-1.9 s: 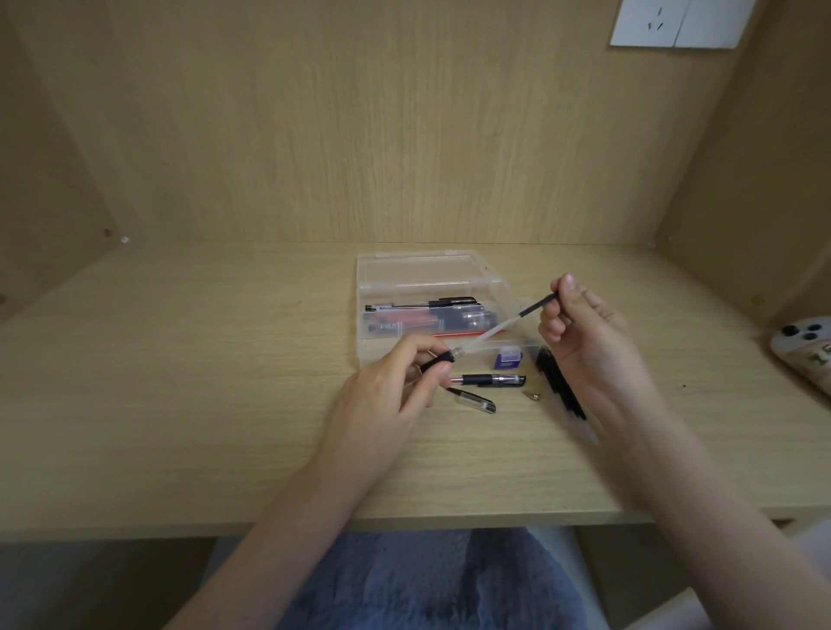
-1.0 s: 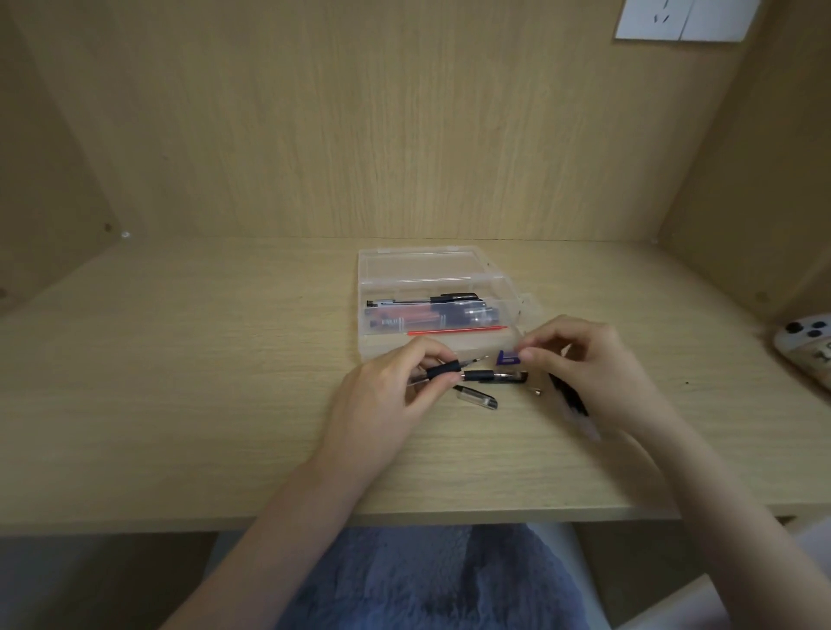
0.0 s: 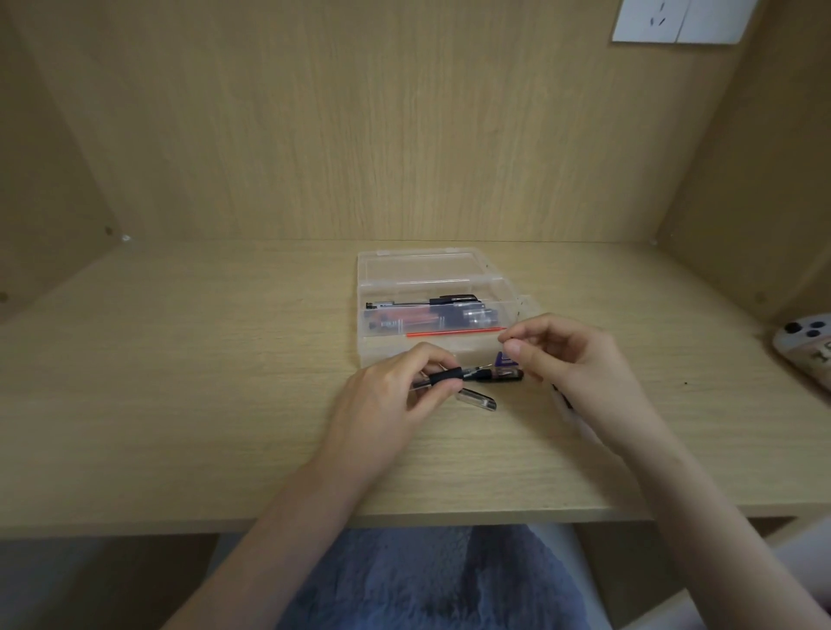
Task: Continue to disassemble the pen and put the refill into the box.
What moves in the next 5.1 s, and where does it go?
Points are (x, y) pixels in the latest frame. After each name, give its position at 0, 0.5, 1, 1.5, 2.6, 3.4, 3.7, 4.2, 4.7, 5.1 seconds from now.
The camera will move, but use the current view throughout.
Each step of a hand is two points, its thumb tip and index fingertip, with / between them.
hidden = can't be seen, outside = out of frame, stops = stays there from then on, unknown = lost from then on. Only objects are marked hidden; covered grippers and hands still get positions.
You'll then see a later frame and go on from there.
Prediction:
clear pen with black grip: (434, 378) (434, 377) (435, 380) (434, 381) (437, 381) (434, 375) (435, 375) (440, 386) (445, 363) (424, 281)
metal pen tip: (504, 342) (494, 363) (477, 375) (473, 376) (475, 374) (481, 369) (481, 372) hidden hidden hidden
clear pen cap with black clip: (476, 399) (476, 399) (476, 399) (476, 399) (476, 399) (493, 382) (501, 372) (480, 384) (491, 362) (456, 279)
left hand: (463, 385)/(459, 370) (463, 384)/(459, 370) (464, 388)/(460, 373) (467, 392)/(462, 374) (467, 390)/(465, 371) (457, 377)/(460, 363) (461, 379)/(460, 366) (464, 390)/(466, 375) (462, 369)/(467, 352) (430, 285)/(437, 278)
right hand: (503, 349)/(500, 342) (491, 370)/(488, 356) (476, 361)/(474, 390) (474, 375)/(472, 371) (474, 373)/(473, 378) (509, 379)/(502, 380) (515, 363)/(504, 360) (490, 387)/(485, 378) (502, 367)/(486, 346) (492, 372)/(482, 385)

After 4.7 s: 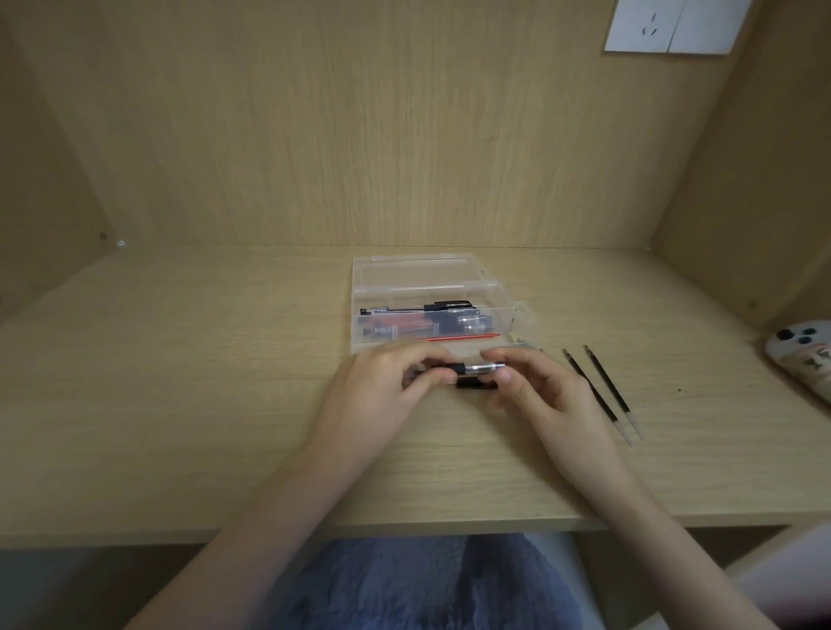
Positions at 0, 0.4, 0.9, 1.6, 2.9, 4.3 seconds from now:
clear pen with black grip: (438, 370) (417, 288) (417, 309) stops
clear pen cap with black clip: (483, 369) (450, 285) hidden hidden hidden hidden
red-ink pen with black grip: (467, 383) (467, 383) (467, 383) (457, 381) (448, 404) (437, 399)
clear pen cap with black clip: hidden hidden (496, 383) (493, 380) (491, 392) (476, 428)
left hand: (455, 376)/(460, 359) (424, 292)/(432, 284) (464, 364)/(474, 354) (436, 384)/(451, 372) (484, 401)/(471, 398) (469, 403)/(464, 394)
right hand: (495, 375)/(479, 353) (485, 379)/(475, 392) (503, 364)/(487, 364) (483, 383)/(474, 374) (478, 397)/(476, 394) (467, 407)/(463, 399)

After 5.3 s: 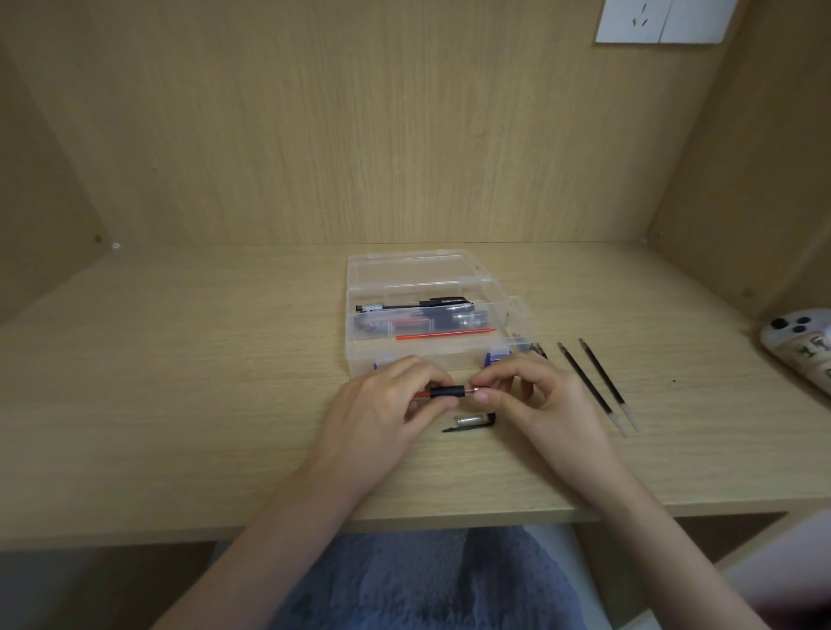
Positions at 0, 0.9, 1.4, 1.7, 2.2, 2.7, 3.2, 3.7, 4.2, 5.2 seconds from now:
red-ink pen with black grip: (426, 392) (419, 383) (423, 381) (426, 386) (428, 390) (429, 391) (430, 391) (429, 392) (420, 374) (417, 375)
metal pen tip: (478, 390) (461, 398) stops
red ink refill: hidden (462, 370) (493, 346) (581, 341) (578, 402) (580, 400) (582, 398) stops
red ink refill: (445, 334) (445, 334) (445, 334) (445, 334) (445, 334) (436, 335) (443, 361) (463, 344) (506, 322) (453, 356)
left hand: (461, 398)/(450, 390) (445, 382)/(440, 375) (450, 385)/(448, 374) (453, 391)/(448, 379) (451, 395)/(448, 383) (456, 395)/(451, 384) (456, 395)/(453, 384) (456, 395)/(451, 384) (441, 378)/(439, 369) (442, 380)/(434, 364)
right hand: (472, 399)/(471, 388) (470, 392)/(466, 383) (533, 330)/(523, 328) (599, 271)/(590, 284) (554, 330)/(556, 344) (454, 318)/(457, 327) (451, 326)/(475, 360) (474, 346)/(470, 338) (536, 283)/(518, 290) (471, 361)/(459, 361)

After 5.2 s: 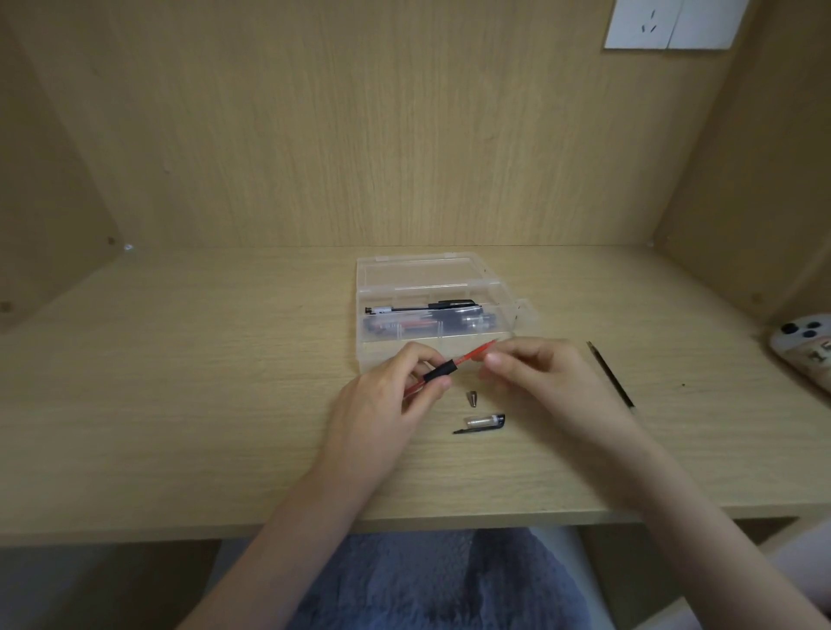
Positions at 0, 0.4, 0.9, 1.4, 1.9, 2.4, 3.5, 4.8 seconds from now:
clear pen cap with black clip: (482, 423) (482, 423) (482, 423) (482, 423) (482, 423) (482, 423) (482, 423) (513, 367)
metal pen tip: (473, 397) (470, 398) (474, 399) (487, 375) (491, 363) (480, 377) (473, 378) (482, 369)
right hand: (482, 363)/(470, 363) (458, 398)/(480, 394) (466, 403)/(488, 384) (478, 383)/(486, 381) (486, 370)/(479, 356) (480, 363)/(474, 380) (474, 375)/(472, 373) (510, 372)/(504, 362)

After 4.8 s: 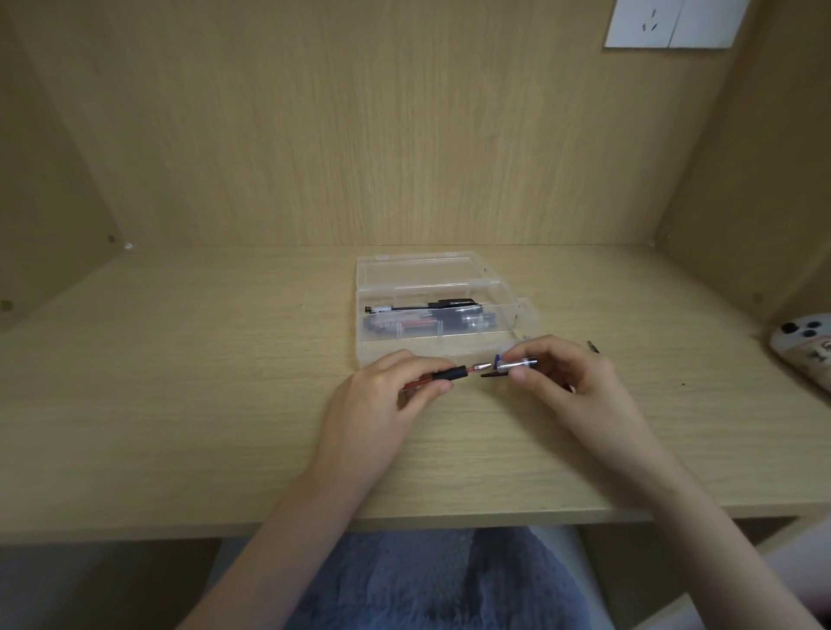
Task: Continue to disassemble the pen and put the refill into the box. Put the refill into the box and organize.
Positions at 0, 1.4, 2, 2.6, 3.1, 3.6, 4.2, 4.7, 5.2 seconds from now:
red-ink pen with black grip: (436, 377) (450, 381) (431, 289) (421, 303) stops
clear pen cap with black clip: (513, 366) (497, 374) (466, 285) (461, 298) stops
red ink refill: (603, 396) (603, 396) (603, 396) (572, 392) (551, 388) (521, 389) (474, 405) hidden hidden
bunch of black refills: hidden hidden hidden hidden (542, 380) (519, 385) (478, 401) (476, 395) (467, 346)
left hand: (451, 380)/(457, 365) (458, 385)/(465, 370) (430, 292)/(443, 286) (475, 362)/(497, 351) (536, 399)/(520, 352) (510, 391)/(513, 353) (470, 416)/(462, 395) (462, 404)/(457, 398) (434, 374)/(447, 354)
right hand: (509, 371)/(503, 361) (484, 385)/(482, 357) (493, 368)/(478, 367) (540, 349)/(524, 351) (575, 399)/(545, 382) (544, 405)/(533, 375) (482, 411)/(487, 399) (485, 399)/(483, 396) (487, 346)/(484, 347)

